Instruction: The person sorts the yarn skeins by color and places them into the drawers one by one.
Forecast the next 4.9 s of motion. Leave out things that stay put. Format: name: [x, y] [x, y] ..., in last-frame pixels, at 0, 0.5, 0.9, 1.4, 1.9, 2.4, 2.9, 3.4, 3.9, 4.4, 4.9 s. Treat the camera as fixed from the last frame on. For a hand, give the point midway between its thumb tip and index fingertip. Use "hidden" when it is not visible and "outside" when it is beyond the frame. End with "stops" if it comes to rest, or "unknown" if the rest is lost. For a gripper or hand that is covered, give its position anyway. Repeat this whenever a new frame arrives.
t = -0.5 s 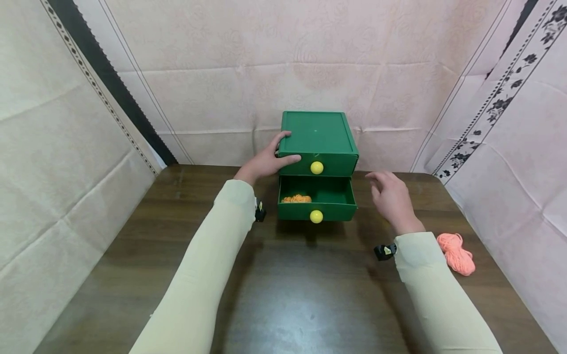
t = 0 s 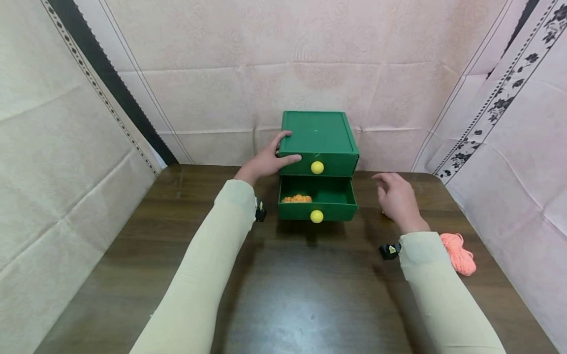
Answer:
small orange yarn skein: hidden [389, 210] [389, 210] [389, 210] [389, 210] [390, 209] [391, 208] [391, 208] [391, 206] [388, 204] [384, 199]
right hand: [374, 182] [379, 183] [384, 183] [387, 187] [387, 194] [385, 201] [385, 205] [385, 209] [385, 207] [383, 204] [378, 199]

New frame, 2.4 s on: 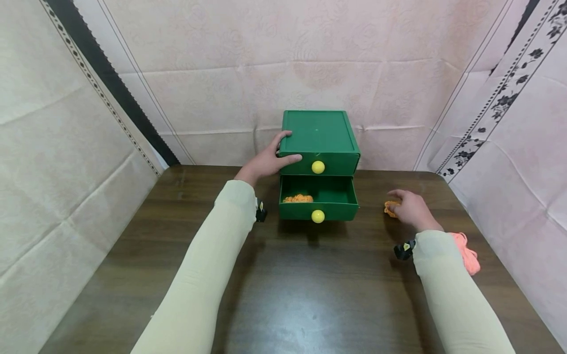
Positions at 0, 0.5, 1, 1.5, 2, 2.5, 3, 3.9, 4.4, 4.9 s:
small orange yarn skein: [392, 208] [392, 207] [393, 208] [392, 206] [390, 203] [386, 198] [382, 194] [372, 184] [363, 183] [355, 184]
right hand: [387, 200] [387, 204] [387, 208] [387, 206] [385, 203] [380, 199] [375, 194] [364, 184] [354, 182] [345, 184]

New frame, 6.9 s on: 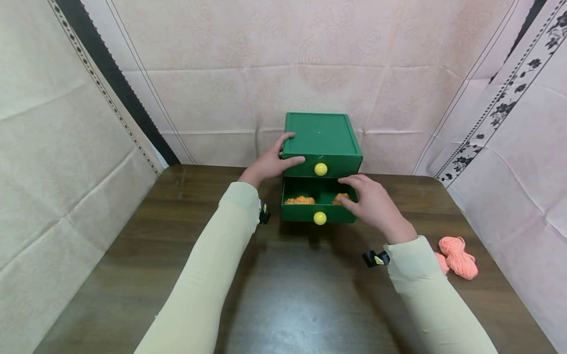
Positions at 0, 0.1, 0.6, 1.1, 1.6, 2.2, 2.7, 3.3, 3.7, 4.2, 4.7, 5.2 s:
right hand: [336, 192] [336, 193] [334, 196] [331, 201] [327, 207] [322, 215] [319, 219] [316, 222] [314, 222] [314, 222] [314, 219] [314, 215]

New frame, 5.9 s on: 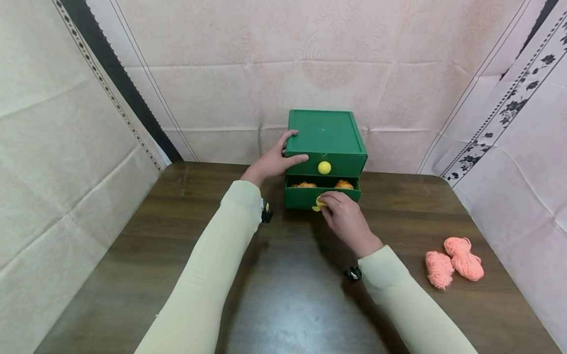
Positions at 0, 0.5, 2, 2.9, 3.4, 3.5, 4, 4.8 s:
right hand: [318, 206] [317, 200] [316, 191] [317, 192] [318, 198] [318, 200] [314, 204] [310, 209]

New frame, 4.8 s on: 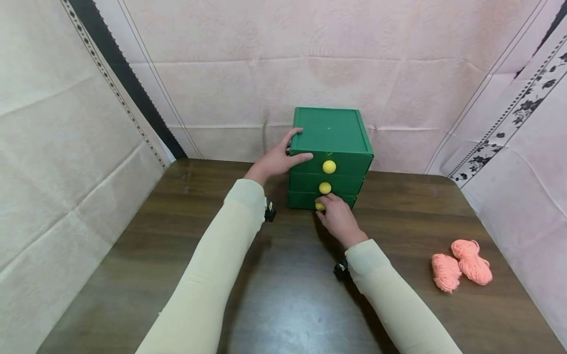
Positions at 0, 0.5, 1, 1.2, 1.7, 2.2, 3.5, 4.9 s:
green drawer with yellow knob: [322, 202] [321, 202] [321, 203] [322, 204] [321, 205] [322, 206] [322, 211] [323, 215]
right hand: [315, 208] [316, 208] [316, 209] [316, 210] [316, 213] [316, 216] [316, 226] [338, 228]

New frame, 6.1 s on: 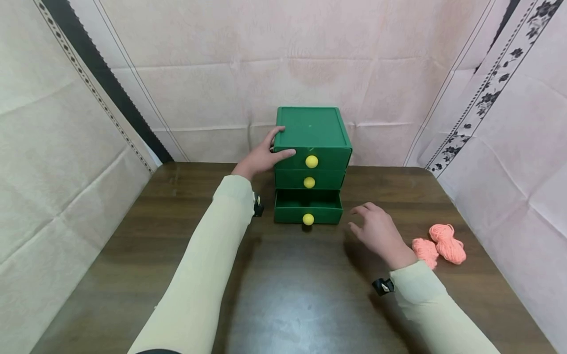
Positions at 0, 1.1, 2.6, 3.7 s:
right hand: [348, 220] [368, 221] [398, 229] unknown

